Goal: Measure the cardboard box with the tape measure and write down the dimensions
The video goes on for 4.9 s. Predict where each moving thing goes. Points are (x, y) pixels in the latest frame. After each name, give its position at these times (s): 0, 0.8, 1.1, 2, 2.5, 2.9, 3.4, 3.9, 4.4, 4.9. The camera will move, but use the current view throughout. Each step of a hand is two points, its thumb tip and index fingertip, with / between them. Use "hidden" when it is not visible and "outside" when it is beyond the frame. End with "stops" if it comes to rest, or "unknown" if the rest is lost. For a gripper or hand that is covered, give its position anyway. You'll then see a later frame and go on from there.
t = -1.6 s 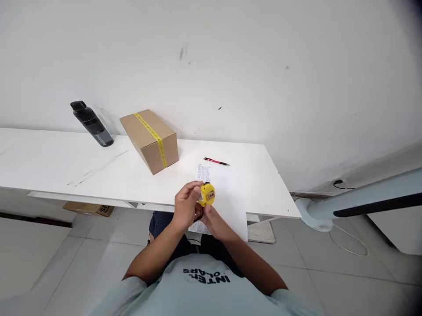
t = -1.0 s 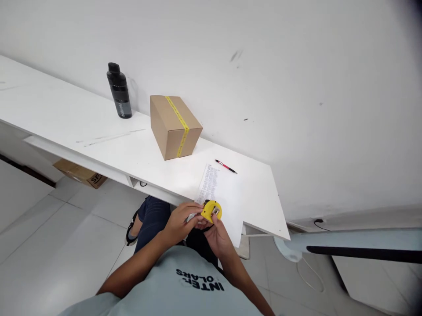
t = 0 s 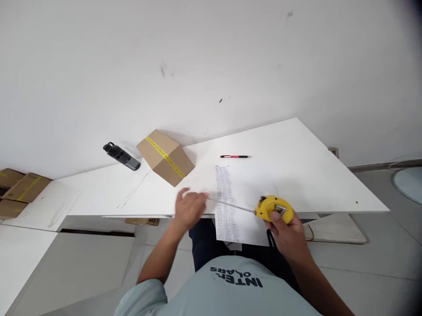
yellow tape measure: (274, 210) (261, 212) (274, 222) (258, 194) (223, 158) (227, 149) (225, 149) (225, 154) (221, 154) (226, 148)
cardboard box with yellow tape: (166, 158) (166, 158) (163, 156) (178, 178) (179, 183) stops
left hand: (200, 200)/(208, 196) (201, 163)/(187, 151) (186, 148)/(174, 143) (195, 212)/(192, 197) (145, 195)/(144, 187) (144, 196)/(146, 190) (144, 193)/(146, 188) (147, 192)/(150, 186) (150, 195)/(152, 185) (149, 188)/(152, 182)
right hand: (269, 209)/(267, 205) (256, 209)/(258, 211) (268, 217)/(272, 221) (250, 201)/(254, 193) (219, 167)/(228, 154) (226, 154)/(234, 131) (224, 154)/(231, 132) (228, 157)/(237, 136) (226, 157)/(235, 135) (224, 155)/(231, 133)

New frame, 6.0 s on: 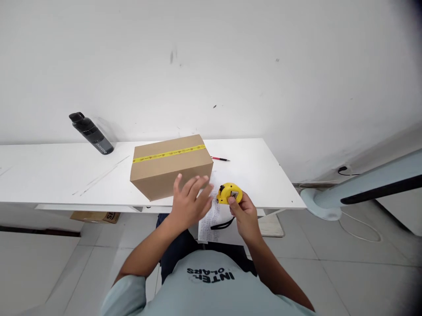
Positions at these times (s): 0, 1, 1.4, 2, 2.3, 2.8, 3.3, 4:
yellow tape measure: (229, 194) (237, 175) (232, 171) (194, 199) (190, 210) (211, 184) (197, 178) (198, 181)
cardboard box with yellow tape: (171, 166) (151, 166) (156, 169) stops
sheet of paper with handwriting: (223, 213) (234, 197) (230, 193) (220, 193) stops
left hand: (210, 193)/(212, 185) (150, 196)/(159, 186) (141, 193)/(148, 187) (139, 201)/(144, 198) (168, 219)/(170, 216) (112, 178)/(110, 171) (138, 190)/(139, 177) (137, 201)/(137, 200)
right hand: (229, 196)/(229, 191) (234, 174)/(241, 175) (230, 168)/(234, 172) (188, 209)/(194, 194) (183, 220)/(187, 203) (204, 191)/(216, 173) (194, 185)/(196, 168) (200, 187)/(202, 169)

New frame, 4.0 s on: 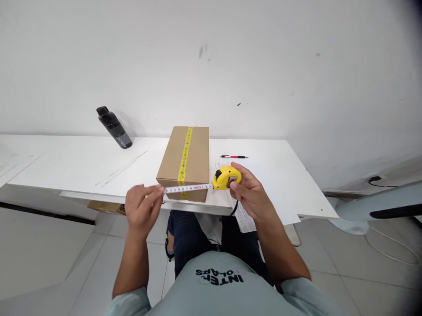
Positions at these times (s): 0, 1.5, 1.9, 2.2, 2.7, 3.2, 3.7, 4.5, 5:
yellow tape measure: (227, 177) (196, 222) (236, 213) (225, 213) (249, 182) (236, 177) (237, 178) (233, 221) (242, 226)
cardboard box with yellow tape: (185, 162) (174, 174) (191, 176) (193, 169) stops
left hand: (162, 194)/(164, 192) (140, 194)/(146, 185) (170, 209)/(159, 198) (214, 230)/(216, 229) (155, 198)/(159, 199) (157, 195)/(159, 192) (173, 204)/(167, 187) (216, 230)/(218, 231) (243, 240)/(241, 211)
right hand: (229, 184)/(229, 166) (194, 227)/(194, 196) (236, 217)/(237, 187) (228, 223)/(219, 200) (250, 195)/(242, 179) (241, 182)/(238, 167) (241, 184)/(238, 169) (240, 228)/(232, 214) (253, 226)/(241, 222)

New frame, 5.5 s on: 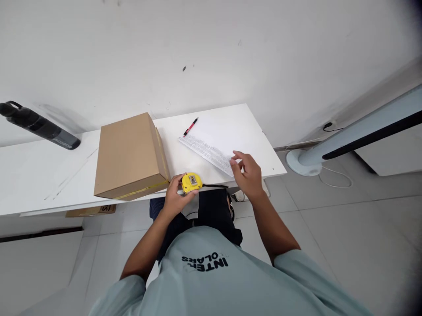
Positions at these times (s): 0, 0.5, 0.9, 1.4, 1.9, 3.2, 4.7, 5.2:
yellow tape measure: (191, 183) (173, 163) (172, 161) (172, 159) (174, 146) (177, 146) stops
red and black pen: (191, 126) (191, 126) (191, 126) (193, 137) (212, 147) (198, 156) stops
sheet of paper with handwriting: (219, 146) (213, 154) (200, 195) stops
left hand: (195, 190)/(186, 175) (178, 166)/(170, 159) (176, 164)/(169, 161) (175, 163)/(167, 160) (179, 150)/(171, 148) stops
right hand: (229, 162)/(228, 154) (212, 180)/(211, 174) (212, 145)/(209, 137) (203, 135)/(200, 133) (200, 139)/(200, 141) (183, 159)/(190, 163) (183, 157)/(192, 161) (183, 156)/(193, 161)

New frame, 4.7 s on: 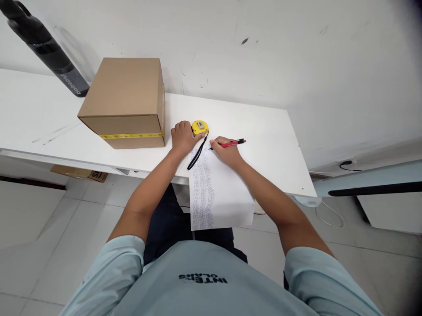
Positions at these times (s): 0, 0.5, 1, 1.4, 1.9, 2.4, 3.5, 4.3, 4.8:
red and black pen: (229, 144) (229, 143) (227, 144) (227, 143) (228, 143) (230, 144) (218, 135) (232, 132) (223, 124)
left hand: (202, 135)/(192, 129) (204, 134)/(193, 130) (191, 135)/(201, 122) (191, 135)/(203, 124) (190, 134)/(203, 124) (194, 134)/(202, 123) (205, 141)/(200, 124) (203, 139)/(199, 123) (202, 135)/(200, 122)
right hand: (208, 140)/(215, 149) (208, 140)/(216, 149) (207, 141)/(216, 150) (208, 141)/(217, 150) (209, 141)/(216, 149) (212, 138)/(217, 147) (226, 135)/(224, 131) (241, 124)/(242, 121) (235, 126)/(235, 126)

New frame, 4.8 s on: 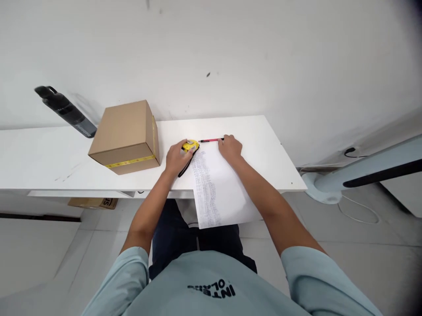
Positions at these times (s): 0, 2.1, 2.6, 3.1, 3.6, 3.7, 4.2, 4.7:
yellow tape measure: (191, 147) (162, 134) (158, 135) (158, 135) (164, 173) (172, 196) hidden hidden
cardboard box with yellow tape: (126, 137) (126, 137) (126, 137) (126, 137) (126, 137) (126, 137) (121, 144) (148, 147)
left hand: (191, 154)/(188, 143) (91, 163)/(93, 157) (94, 163)/(98, 155) (100, 164)/(98, 155) (132, 204)/(127, 198) (160, 215)/(155, 209) (159, 141)/(148, 131) (148, 166)/(149, 151)

